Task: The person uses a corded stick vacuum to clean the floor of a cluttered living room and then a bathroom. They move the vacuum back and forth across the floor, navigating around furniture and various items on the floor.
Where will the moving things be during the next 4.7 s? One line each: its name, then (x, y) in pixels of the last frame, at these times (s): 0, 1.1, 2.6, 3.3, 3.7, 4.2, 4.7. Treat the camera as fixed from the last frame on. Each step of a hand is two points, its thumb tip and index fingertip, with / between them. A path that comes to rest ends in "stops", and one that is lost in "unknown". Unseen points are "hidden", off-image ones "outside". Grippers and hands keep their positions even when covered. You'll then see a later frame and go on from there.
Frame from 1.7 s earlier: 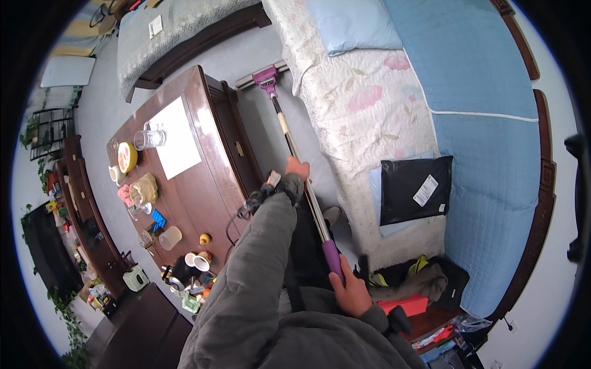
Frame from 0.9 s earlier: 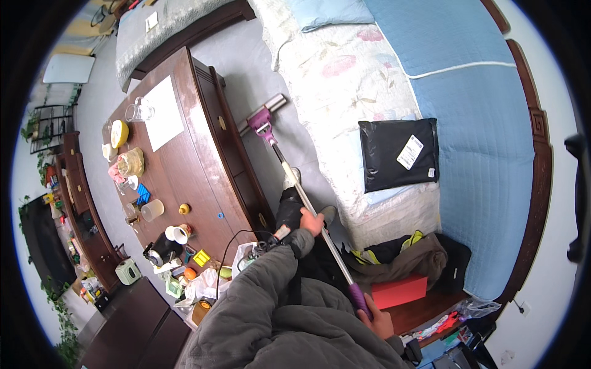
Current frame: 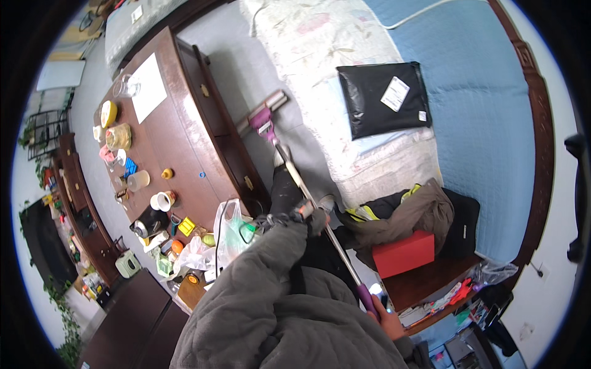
purple sponge mop with metal pole: (297, 180) (290, 178) (351, 281) (354, 293) (328, 253) (309, 201) (331, 247)
left hand: (326, 219)/(320, 219) (316, 200)/(306, 195) (365, 294)/(358, 298) (371, 312)/(370, 312) (346, 258)/(344, 260) (326, 197)/(323, 197) (348, 268)/(339, 264)
right hand: (370, 314)/(377, 294) (347, 285)/(353, 266) (385, 349)/(391, 338) outside/(393, 362) (372, 336)/(377, 325) (351, 283)/(356, 271) (358, 337)/(364, 326)

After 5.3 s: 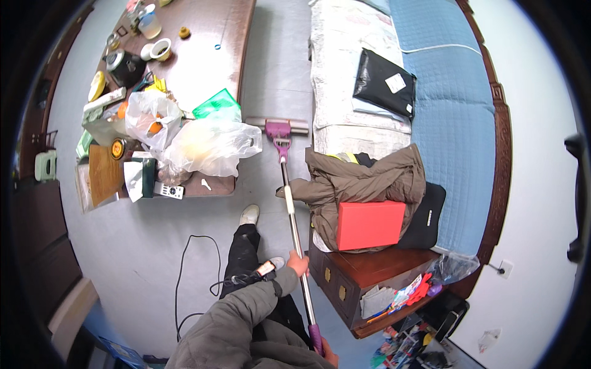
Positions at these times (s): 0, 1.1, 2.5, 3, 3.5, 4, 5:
purple sponge mop with metal pole: (292, 217) (297, 125) (288, 229) (292, 303) (289, 261) (274, 315) (279, 275)
left hand: (307, 257)/(300, 255) (304, 151)/(295, 150) (295, 248)/(287, 251) (299, 326)/(289, 324) (291, 274)/(282, 268) (276, 335)/(271, 332) (278, 281)/(272, 275)
right hand: (314, 348)/(323, 338) (307, 239)/(311, 231) (308, 342)/(315, 326) outside (301, 362)/(309, 349) outside (264, 366)/(270, 357)

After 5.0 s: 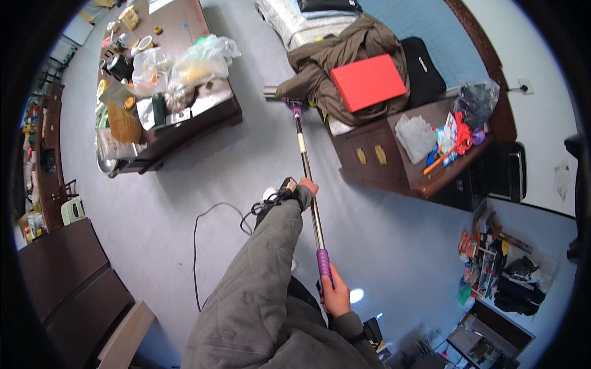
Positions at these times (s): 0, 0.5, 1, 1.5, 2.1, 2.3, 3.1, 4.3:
purple sponge mop with metal pole: (305, 161) (290, 283) (286, 253) (284, 247) (282, 314) (285, 314) (259, 315) (219, 326)
left hand: (314, 187)/(307, 185) (297, 293)/(292, 291) (291, 275)/(286, 271) (211, 287)/(211, 286) (235, 311)/(230, 306) (242, 319)/(238, 314) (213, 310)/(214, 307) (204, 298)/(208, 297)
right hand: (324, 278)/(330, 266) outside (295, 356)/(303, 345) (288, 304)/(293, 290) outside outside (287, 344)/(293, 338) outside

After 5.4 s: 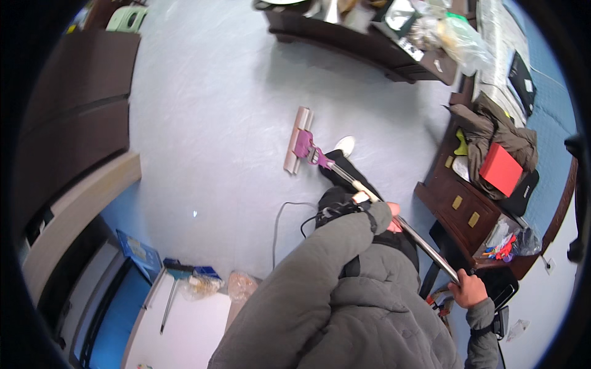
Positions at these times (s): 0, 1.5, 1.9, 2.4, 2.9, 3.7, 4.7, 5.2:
purple sponge mop with metal pole: (377, 201) (403, 200) (383, 199) (371, 153) (237, 172) (306, 169) (312, 278) (331, 315)
left hand: (396, 211)/(398, 214) (411, 220)/(411, 225) (379, 224)/(378, 222) (352, 162)/(349, 155) (214, 177)/(212, 171) (292, 170)/(290, 170) (296, 243)/(288, 244) (322, 317)/(318, 318)
right hand: (451, 285)/(460, 276) (452, 293)/(458, 293) (380, 317)/(376, 323) (297, 194)/(282, 201) (153, 221)/(153, 227) (243, 243)/(251, 241) (286, 352)/(290, 348) outside

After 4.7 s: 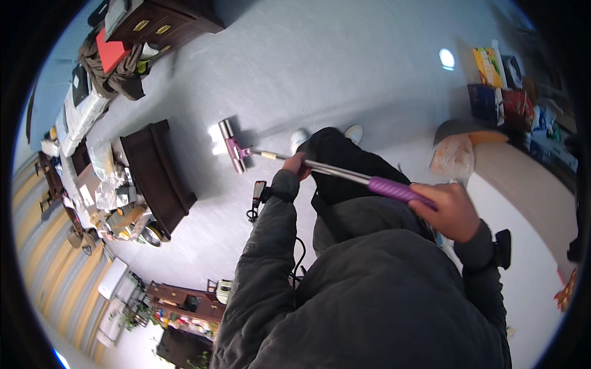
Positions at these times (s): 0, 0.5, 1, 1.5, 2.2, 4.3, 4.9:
purple sponge mop with metal pole: (282, 158) (395, 67) (367, 70) (284, 133) (417, 48) hidden hidden
left hand: (301, 151)/(304, 161) (426, 69)/(432, 77) (387, 62)/(389, 63) (298, 134)/(308, 132) (442, 39)/(442, 39) outside outside

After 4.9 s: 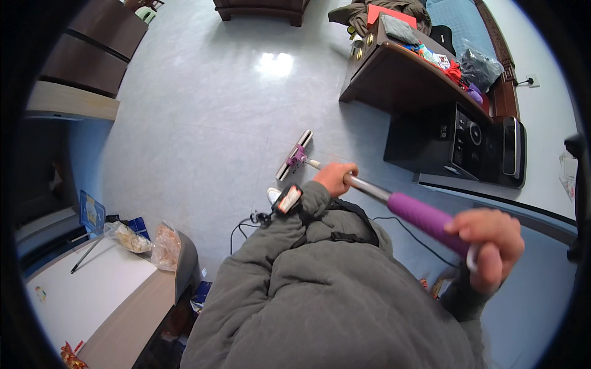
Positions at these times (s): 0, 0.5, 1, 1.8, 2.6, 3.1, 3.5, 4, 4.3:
purple sponge mop with metal pole: (351, 180) (389, 203) (446, 204) (455, 109) (476, 74) (481, 81) (480, 98) (494, 115) (500, 124)
left hand: (350, 178)/(354, 171) (376, 206)/(385, 200) (428, 212)/(436, 207) (430, 137)/(431, 138) (500, 15)/(509, 21) (516, 41)/(529, 52) (532, 51)/(544, 62) unknown
right hand: (482, 248)/(465, 224) (495, 316)/(502, 300) (514, 291)/(530, 274) (491, 81)/(501, 96) (483, 84)/(492, 89) (483, 87)/(490, 95) (477, 101)/(486, 106) (492, 115)/(486, 116) (493, 111)/(496, 115)

